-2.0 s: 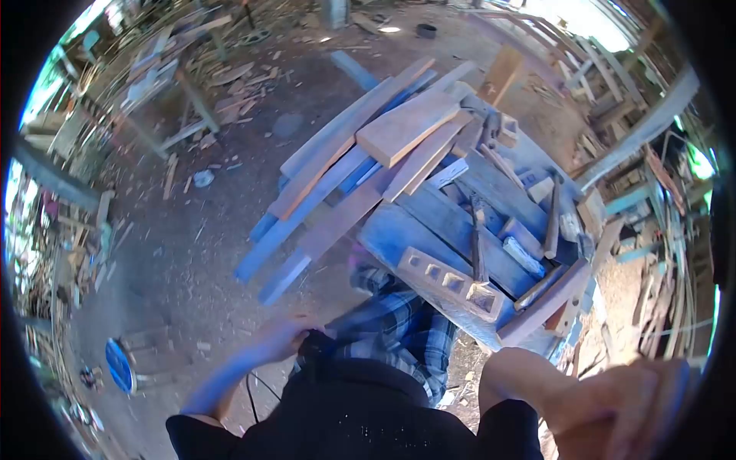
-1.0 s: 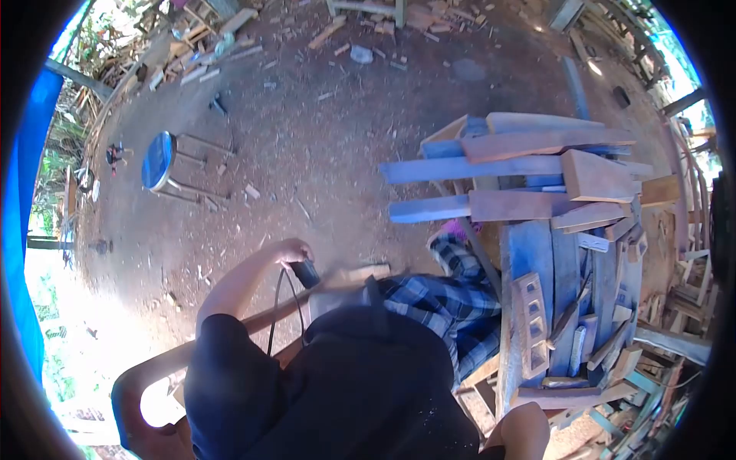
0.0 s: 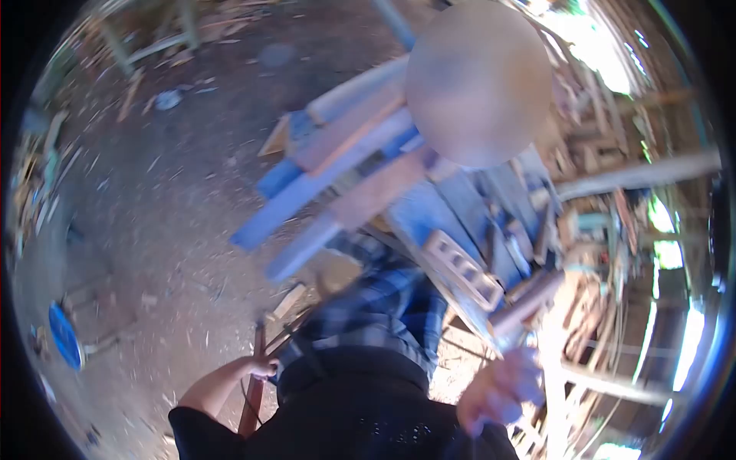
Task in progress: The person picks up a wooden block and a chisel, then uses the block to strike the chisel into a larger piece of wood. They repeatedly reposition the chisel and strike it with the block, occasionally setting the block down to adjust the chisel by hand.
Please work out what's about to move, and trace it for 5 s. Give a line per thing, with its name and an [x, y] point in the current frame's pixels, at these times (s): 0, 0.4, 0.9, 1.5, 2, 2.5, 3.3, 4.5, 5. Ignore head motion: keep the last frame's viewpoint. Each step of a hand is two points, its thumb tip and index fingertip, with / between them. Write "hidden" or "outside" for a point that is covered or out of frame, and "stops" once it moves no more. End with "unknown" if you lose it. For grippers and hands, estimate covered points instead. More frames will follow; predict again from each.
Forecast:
wooden-handled chisel: [488, 247] [488, 247] [488, 247] [465, 195] [422, 154] [439, 109] [462, 117] hidden hidden
long curved wooden block: [529, 301] [529, 301] [529, 301] [529, 301] [529, 301] [548, 164] [558, 150] [538, 60] [528, 58]
left hand: [277, 375]/[280, 367] [281, 366]/[282, 364] [322, 283]/[320, 278] [429, 214]/[422, 207] [501, 131]/[510, 126] [528, 112]/[525, 103] [535, 102]/[526, 98] [512, 78]/[513, 72] [509, 75]/[507, 69]
right hand: [466, 409]/[484, 392] [490, 300]/[495, 297] [507, 250]/[521, 243] [502, 192]/[509, 185] [533, 135]/[529, 131] [534, 162]/[549, 178] [547, 143]/[551, 155] [541, 81]/[549, 75] [537, 79]/[542, 72]

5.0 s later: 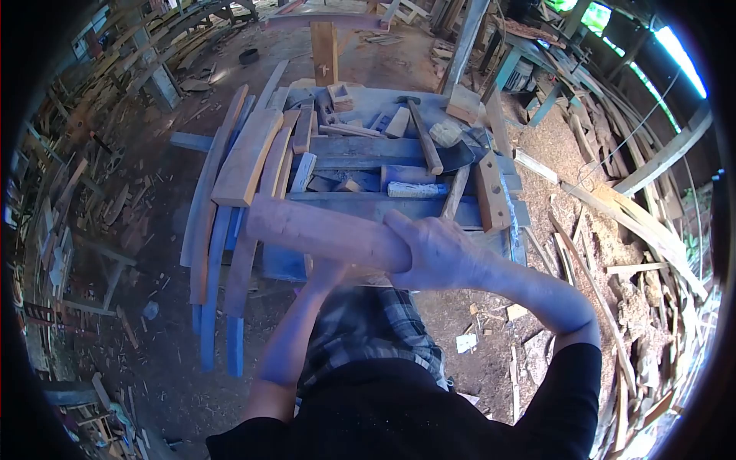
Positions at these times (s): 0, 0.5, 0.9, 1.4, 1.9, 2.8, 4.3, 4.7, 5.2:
wooden-handled chisel: hidden [306, 251] [317, 229] [351, 265] [351, 257] [348, 255] [361, 255] [346, 245] [340, 236]
long curved wooden block: [345, 238] [350, 223] [429, 250] [416, 259] [417, 262] [408, 252] [422, 258] [413, 252] [397, 240]
left hand: [356, 238]/[346, 215] [328, 240]/[322, 241] [339, 232]/[332, 234] [352, 272]/[348, 253] [348, 263]/[347, 248] [342, 260]/[346, 246] [355, 252]/[355, 250] [344, 248]/[343, 237] [336, 243]/[335, 229]
right hand: [400, 273]/[397, 225] [397, 270]/[403, 226] [426, 285]/[441, 263] [413, 290]/[416, 260] [410, 286]/[412, 256] [405, 281]/[412, 269] [411, 283]/[416, 268] [402, 281]/[406, 265] [390, 264]/[394, 247]

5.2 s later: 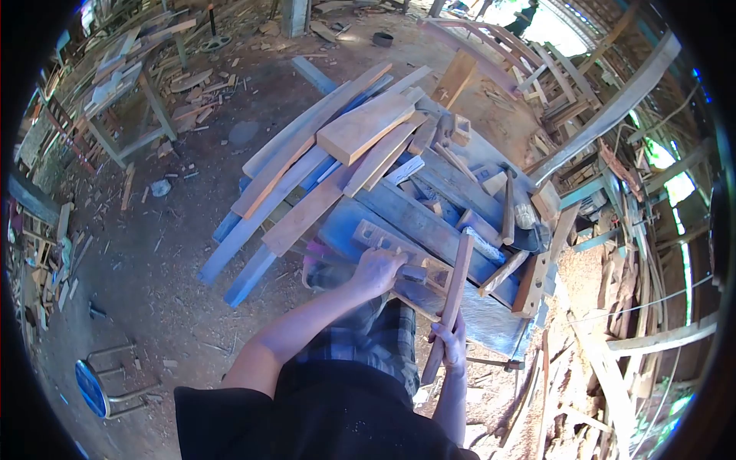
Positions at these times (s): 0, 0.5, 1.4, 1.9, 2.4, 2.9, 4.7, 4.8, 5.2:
wooden-handled chisel: [403, 271] [427, 292] [467, 306] [470, 279] [471, 277] [466, 269] hidden [450, 264] [463, 273]
long curved wooden block: [451, 307] [468, 330] [505, 360] [503, 320] [542, 335] [522, 323] hidden [554, 262] [517, 306]
left hand: [393, 274]/[402, 262] [414, 292]/[423, 282] [470, 316]/[475, 304] [481, 289]/[478, 279] [478, 281]/[473, 274] [479, 280]/[477, 265] unknown
right hand: [435, 326]/[442, 311] [448, 349]/[457, 334] [493, 357]/[513, 339] [480, 352]/[502, 339] [498, 344]/[538, 323] [489, 341]/[520, 329] unknown

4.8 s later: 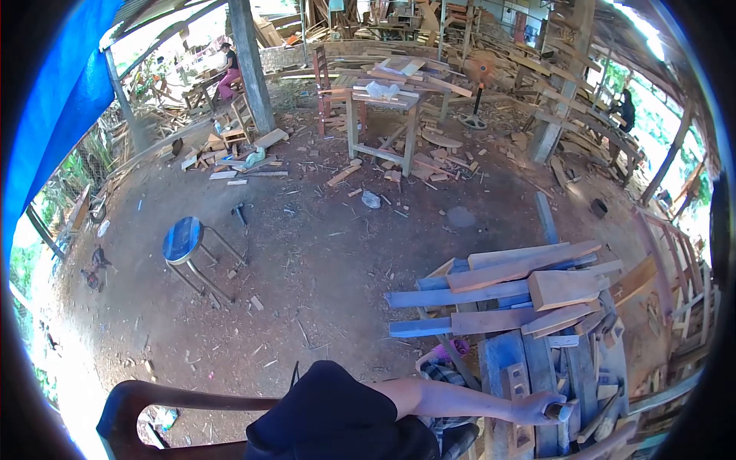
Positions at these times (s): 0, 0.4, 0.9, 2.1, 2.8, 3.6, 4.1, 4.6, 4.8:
wooden-handled chisel: [549, 411] [549, 423] [547, 432] [639, 386] [625, 423] [623, 432] [629, 432] [569, 425] [559, 444]
long curved wooden block: [604, 446] outside outside hidden hidden hidden hidden hidden outside
left hand: [556, 424]/[558, 413] [556, 433]/[561, 421] [549, 441]/[552, 433] [652, 365]/[678, 360] [640, 393]/[667, 397] [642, 405]/[655, 412] [625, 428]/[632, 436] [583, 420]/[570, 425] [573, 441]/[559, 444]

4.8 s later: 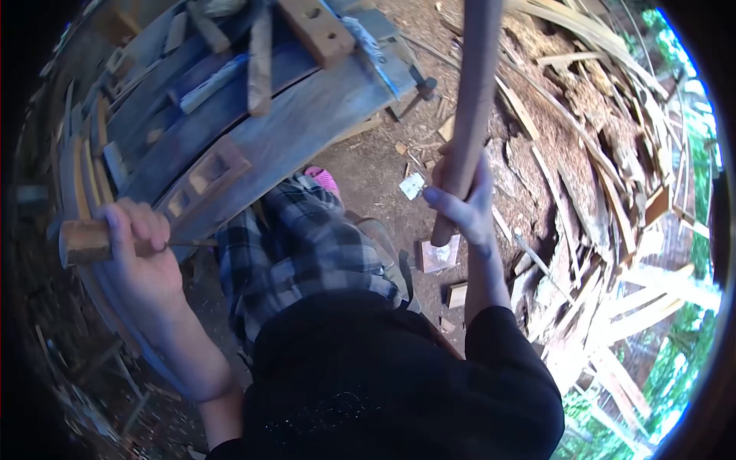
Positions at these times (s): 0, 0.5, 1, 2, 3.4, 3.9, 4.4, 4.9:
wooden-handled chisel: [124, 242] [200, 257] [214, 278] [263, 359] [194, 193] [165, 186] [126, 187] [119, 216]
long curved wooden block: [471, 115] [406, 164] [374, 167] [190, 229] [345, 102] [227, 147] [98, 81] [64, 226]
left hand: [109, 209]/[129, 229] [218, 250]/[211, 256] [232, 280]/[225, 280] [268, 356]/[262, 353] [218, 183]/[188, 180] [173, 165]/[156, 177] [130, 168]/[124, 177] [115, 190]/[117, 191]
right hand: [424, 194]/[444, 136] [400, 219]/[415, 196] [386, 230]/[401, 199] [259, 287]/[226, 222] [322, 223]/[342, 155] [270, 249]/[257, 166] [165, 218]/[151, 124] [117, 230]/[82, 179]

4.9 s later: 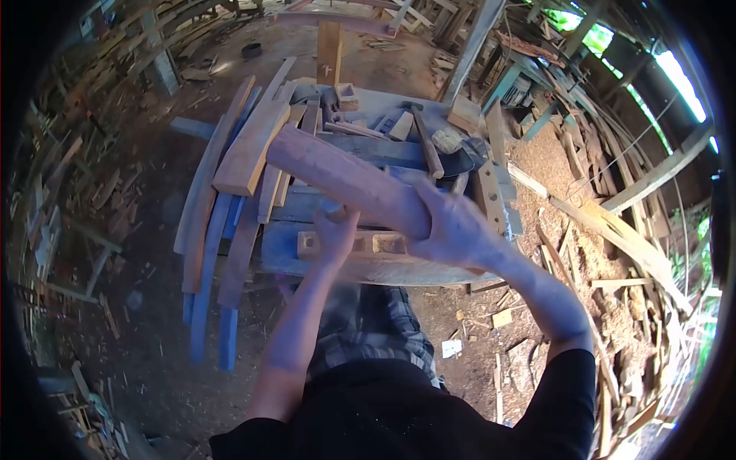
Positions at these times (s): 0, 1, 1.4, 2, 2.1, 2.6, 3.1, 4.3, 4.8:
wooden-handled chisel: [332, 212] [307, 218] [291, 220] [284, 225] [283, 226] [278, 229] hidden hidden [321, 224]
long curved wooden block: [362, 187] [311, 187] [284, 179] [280, 197] [308, 215] [283, 200] [307, 225] [328, 226] [427, 199]
left hand: [353, 199]/[344, 198] [335, 209]/[325, 201] [319, 206]/[310, 199] [313, 214]/[307, 204] [312, 212]/[301, 202] [304, 219]/[295, 211] [315, 217]/[306, 207] [333, 228]/[316, 209] [349, 209]/[334, 217]
right hand: [417, 240]/[422, 198] [365, 226]/[367, 182] [346, 237]/[350, 184] [345, 243]/[344, 193] [349, 243]/[347, 198] [331, 241]/[338, 198] [350, 251]/[354, 211] [383, 258]/[384, 219] [447, 264]/[463, 230]

